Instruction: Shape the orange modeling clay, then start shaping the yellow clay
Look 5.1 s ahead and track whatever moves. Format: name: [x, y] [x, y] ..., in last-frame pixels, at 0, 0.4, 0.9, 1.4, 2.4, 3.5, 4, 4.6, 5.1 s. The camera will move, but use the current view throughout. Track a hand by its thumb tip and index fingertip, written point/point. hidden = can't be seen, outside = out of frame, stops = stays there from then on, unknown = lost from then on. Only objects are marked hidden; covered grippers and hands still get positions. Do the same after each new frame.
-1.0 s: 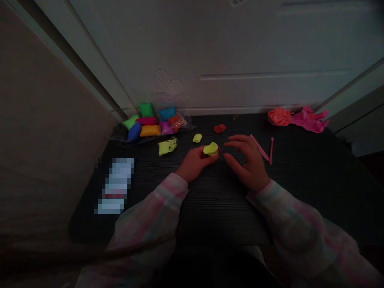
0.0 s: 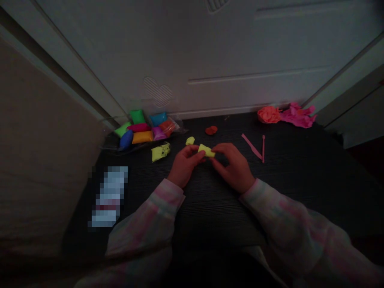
left hand: [205, 153]/[201, 149] [205, 153]/[206, 149] [206, 155]/[208, 149] [205, 154]/[207, 148] [207, 162]/[204, 141] [207, 164]/[209, 152] [206, 161]/[207, 157] [207, 163]/[208, 159] [207, 165]/[208, 160]

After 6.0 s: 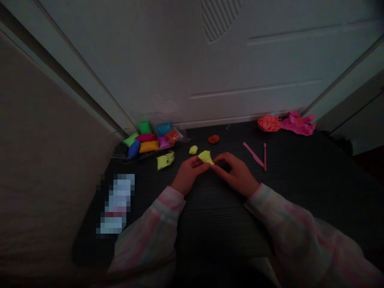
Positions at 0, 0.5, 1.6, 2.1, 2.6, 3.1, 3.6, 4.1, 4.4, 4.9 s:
cone-shaped yellow clay piece: [206, 158] [209, 160] [208, 160] [210, 162] [211, 159] [211, 162] stops
left hand: [210, 166]/[211, 159] [211, 163]/[203, 155] [209, 165]/[199, 157] [208, 163]/[208, 162] [206, 162]/[204, 156] [207, 165]/[210, 161] [207, 166]/[208, 161] [205, 165]/[206, 160] [204, 165]/[205, 162] [208, 167]/[209, 164]

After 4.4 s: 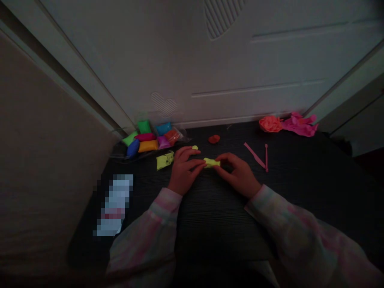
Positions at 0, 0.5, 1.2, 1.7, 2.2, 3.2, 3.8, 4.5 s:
cone-shaped yellow clay piece: [212, 163] [212, 165] [212, 165] [213, 166] [209, 161] [207, 156] [213, 160] [213, 161]
left hand: [204, 165]/[205, 162] [208, 167]/[209, 164] [208, 167]/[209, 163] [209, 167]/[211, 165] [203, 161]/[198, 143] [211, 166]/[212, 157] [210, 167]/[210, 162] [210, 166]/[210, 161]

